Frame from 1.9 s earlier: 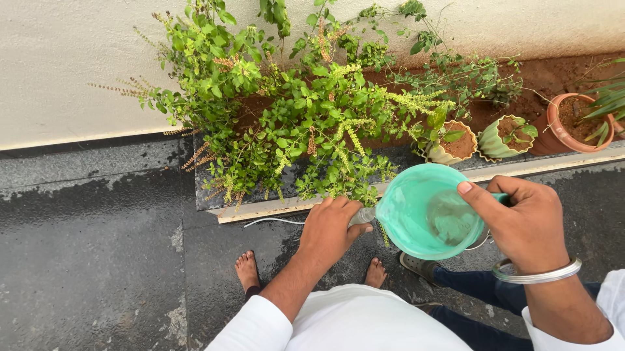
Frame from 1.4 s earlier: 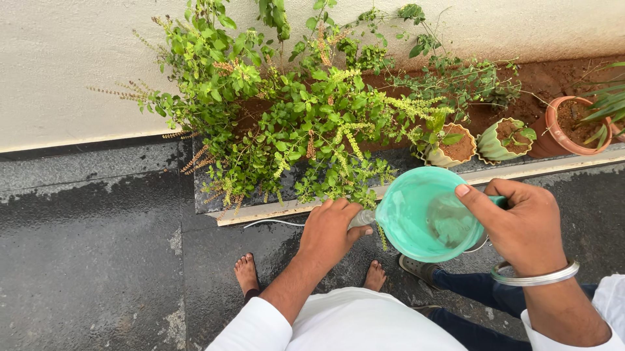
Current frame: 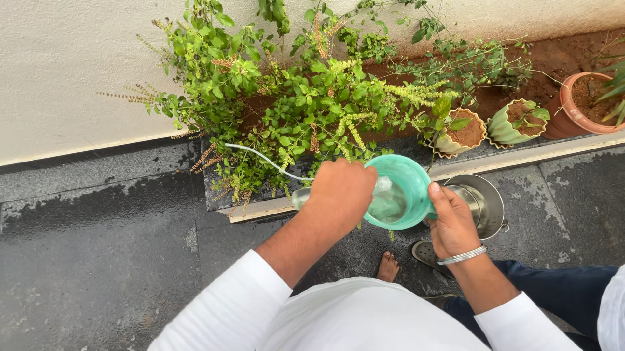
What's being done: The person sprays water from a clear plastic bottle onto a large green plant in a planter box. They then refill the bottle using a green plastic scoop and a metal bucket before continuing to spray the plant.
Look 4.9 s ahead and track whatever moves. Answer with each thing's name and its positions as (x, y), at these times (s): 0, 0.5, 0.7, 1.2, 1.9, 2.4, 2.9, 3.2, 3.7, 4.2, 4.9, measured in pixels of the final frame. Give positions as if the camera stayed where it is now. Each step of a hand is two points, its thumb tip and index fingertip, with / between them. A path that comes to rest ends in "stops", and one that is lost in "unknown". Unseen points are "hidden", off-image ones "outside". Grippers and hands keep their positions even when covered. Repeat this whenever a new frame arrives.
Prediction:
green plastic scoop mug: (399, 192) (397, 193) (415, 195) (468, 204) (446, 183) (425, 172) (410, 161) (408, 157) (353, 151) stops
clear plastic bottle: (305, 198) (359, 178) (352, 182) (336, 175) (296, 178) (301, 177) (304, 180) (305, 182) (299, 178) (296, 170) (302, 160)
white spray pump with tube: (273, 164) (258, 185) (253, 193) (243, 197) (212, 208) (225, 204) (232, 201) (233, 203) (228, 196) (224, 196) (287, 166)
left hand: (370, 201)/(362, 184) (367, 195)/(352, 178) (362, 198)/(346, 181) (354, 188)/(335, 172) (315, 187)/(298, 174) (319, 182)/(302, 170) (320, 185)/(304, 172) (322, 188)/(305, 173) (319, 183)/(302, 169) (319, 176)/(300, 161) (321, 172)/(309, 153)
right hand: (435, 186)/(420, 191) (439, 195)/(418, 200) (450, 205)/(438, 209) (488, 220)/(478, 220) (454, 199)/(449, 200) (430, 184)/(427, 184) (410, 169)/(407, 169) (407, 165)/(403, 167) (409, 166)/(406, 165) (438, 147)/(433, 148) (303, 191)/(308, 151)

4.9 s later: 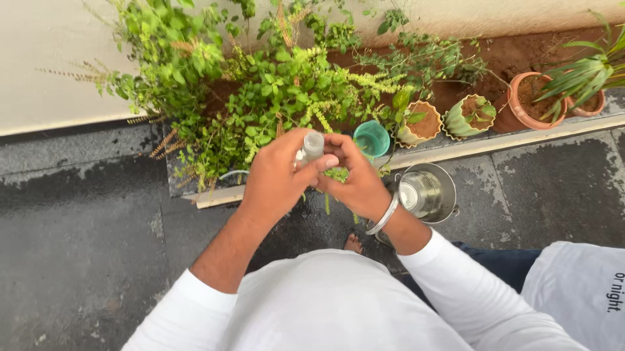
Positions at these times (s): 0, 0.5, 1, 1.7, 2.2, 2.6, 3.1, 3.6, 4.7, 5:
clear plastic bottle: (311, 150) (346, 172) (356, 181) (339, 197) (332, 194) (333, 196) (331, 195) (332, 181) (352, 187) (358, 191)
white spray pump with tube: (299, 156) (299, 139) (209, 91) (228, 104) (276, 123) (237, 100) (262, 108) (307, 144) (330, 137) (341, 137)
left hand: (333, 161)/(320, 143) (312, 146)/(312, 115) (206, 80)/(192, 65) (230, 97)/(216, 75) (288, 124)/(278, 99) (254, 101)/(236, 70) (280, 109)/(266, 81) (322, 147)/(316, 117) (326, 154)/(327, 124) (330, 148)/(334, 116)
right hand: (312, 182)/(316, 142) (338, 188)/(338, 165) (351, 197)/(349, 175) (332, 213)/(335, 190) (324, 212)/(327, 189) (327, 212)/(328, 189) (325, 211)/(326, 189) (326, 198)/(323, 175) (359, 183)/(343, 177) (365, 185)/(347, 180)

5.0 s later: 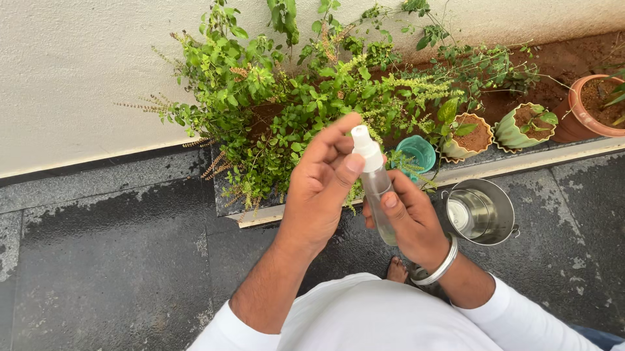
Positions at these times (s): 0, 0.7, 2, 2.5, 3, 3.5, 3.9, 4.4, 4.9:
clear plastic bottle: (381, 203) (388, 195) (402, 186) (413, 174) (403, 177) (406, 143) (403, 154) (396, 168) (404, 175)
white spray pump with tube: (366, 149) (378, 135) (392, 126) (396, 121) (386, 118) (373, 87) (379, 92) (369, 109) (388, 109)
left hand: (356, 161)/(359, 130) (367, 141)/(379, 125) (396, 140)/(376, 99) (418, 147)/(397, 121) (405, 138)/(397, 125) (415, 60)/(396, 101) (413, 66)/(406, 104) (408, 87)/(399, 123) (431, 111)/(409, 137)
right hand: (388, 197)/(369, 191) (405, 185)/(369, 177) (417, 178)/(387, 176) (385, 181)/(388, 160) (380, 186)/(377, 178) (370, 139)/(386, 119) (373, 166)/(377, 152) (374, 184)/(375, 170) (380, 182)/(378, 172)

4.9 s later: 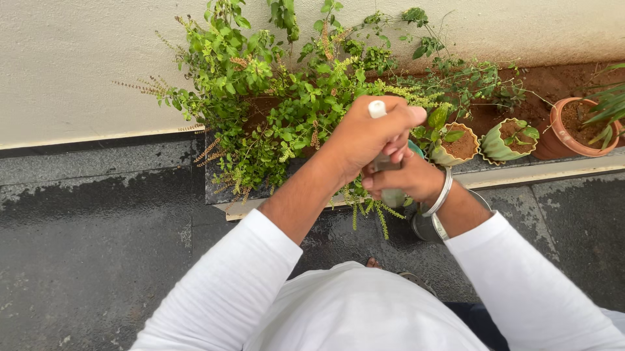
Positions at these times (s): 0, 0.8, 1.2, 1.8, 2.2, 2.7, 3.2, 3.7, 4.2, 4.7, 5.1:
clear plastic bottle: (390, 175) (450, 96) (494, 70) (537, 51) (541, 42) (500, 53) (478, 72) (520, 65) (541, 50) (530, 48) (516, 50)
white spray pump with tube: (378, 110) (460, 53) (513, 14) (608, 13) (617, 5) (520, 2) (483, 28) (558, 10) outside outside outside
left hand: (418, 114)/(396, 138) (613, 241)/(588, 233) (618, 277)/(608, 255) (554, 273)/(553, 269) (573, 325)/(579, 313) outside outside/(622, 293) (621, 332)/(609, 328) (592, 343)/(584, 349) (566, 350)/(565, 339) outside
right hand: (367, 183)/(366, 172) (429, 90)/(439, 95) (482, 65)/(492, 62) (541, 24)/(533, 42) (545, 11)/(539, 27) (481, 40)/(495, 41) (458, 67)/(473, 66) (503, 49)/(510, 55) (528, 30)/(547, 34) (520, 21)/(534, 25) (498, 28)/(511, 31)

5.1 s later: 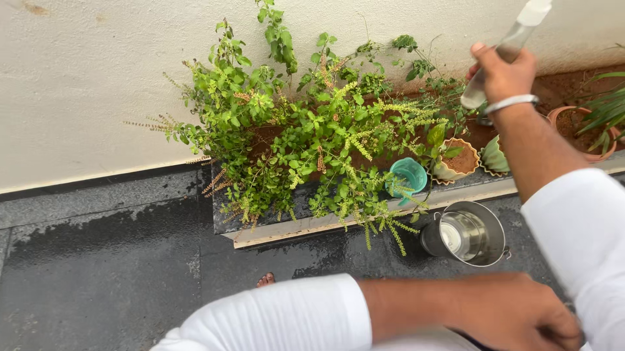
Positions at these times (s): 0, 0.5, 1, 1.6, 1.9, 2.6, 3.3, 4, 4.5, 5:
clear plastic bottle: (496, 64) (421, 102) (363, 60) (257, 40) (273, 43) (334, 77) (325, 112) (368, 230) (378, 220) (384, 213)
white spray pump with tube: (535, 11) (418, 39) (385, 34) (312, 22) (276, 16) (354, 59) (336, 80) (390, 207) (406, 184) (407, 162)
left hand: outside (436, 86)/(425, 81) (370, 71)/(356, 59) (268, 30)/(252, 29) (287, 50)/(269, 38) (337, 91)/(324, 78) (340, 117)/(322, 101) (379, 239)/(372, 215) (386, 242)/(377, 227) (388, 245)/(378, 223)
right hand: (477, 46)/(490, 47) (402, 105)/(405, 95) (247, 294)/(252, 254) (283, 302)/(292, 277) (278, 286)/(301, 263) (226, 275)/(238, 247) (334, 229)/(341, 226) (375, 217)/(367, 208) (401, 188)/(384, 177) (415, 164)/(393, 154)

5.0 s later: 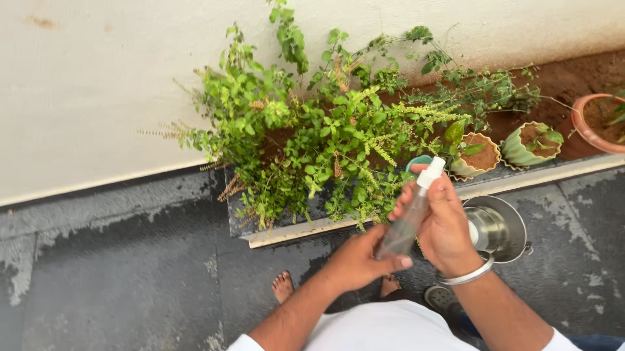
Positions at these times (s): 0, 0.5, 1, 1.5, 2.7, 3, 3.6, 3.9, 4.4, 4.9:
clear plastic bottle: (404, 226) (448, 234) (424, 231) (413, 246) (404, 264) (406, 268) (407, 271) (407, 273) stops
white spray pump with tube: (431, 174) (463, 171) (434, 173) (405, 198) (380, 223) (380, 226) (382, 228) stops
left hand: (407, 261)/(395, 234) (415, 246)/(407, 237) (372, 232)/(371, 232) (340, 209)/(340, 212) (340, 192)/(367, 206) (341, 192)/(368, 207) (345, 193)/(369, 208) stops
right hand: (441, 178)/(416, 165) (473, 177)/(464, 154) (423, 185)/(431, 156) (390, 204)/(394, 213) (375, 205)/(380, 235) (376, 206)/(381, 239) (378, 209)/(384, 242) stops

